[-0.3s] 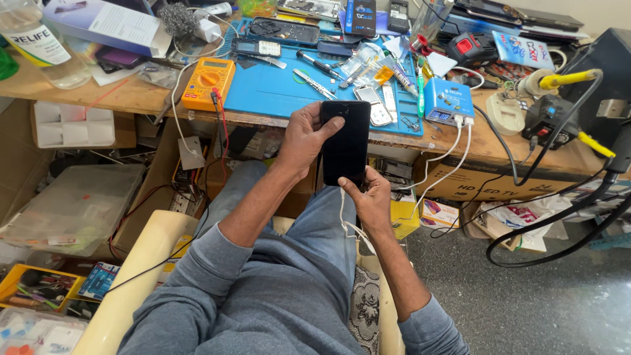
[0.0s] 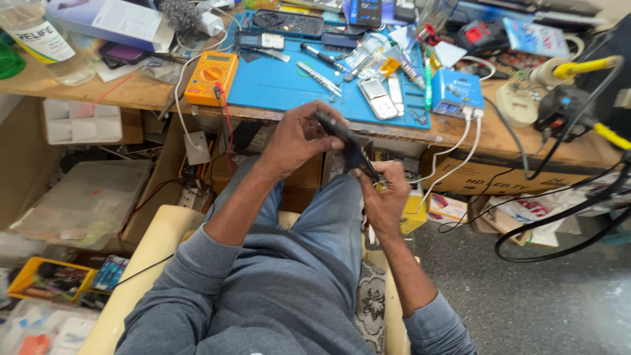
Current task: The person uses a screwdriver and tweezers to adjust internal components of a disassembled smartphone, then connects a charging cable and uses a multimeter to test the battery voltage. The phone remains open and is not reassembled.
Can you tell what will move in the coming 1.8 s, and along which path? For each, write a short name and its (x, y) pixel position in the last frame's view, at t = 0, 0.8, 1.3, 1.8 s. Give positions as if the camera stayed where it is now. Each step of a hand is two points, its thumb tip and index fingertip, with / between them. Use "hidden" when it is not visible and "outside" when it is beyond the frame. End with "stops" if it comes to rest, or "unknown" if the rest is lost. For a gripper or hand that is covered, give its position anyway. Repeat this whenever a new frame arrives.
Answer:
black smartphone with open back: (347, 146) (328, 175) (328, 176) (322, 173)
left hand: (359, 135)/(358, 109) (309, 184)/(307, 178) (310, 184)/(305, 175) (302, 171)/(299, 163)
right hand: (355, 168)/(364, 165) (367, 176)/(362, 172) (369, 175)/(360, 173) (358, 177)/(352, 171)

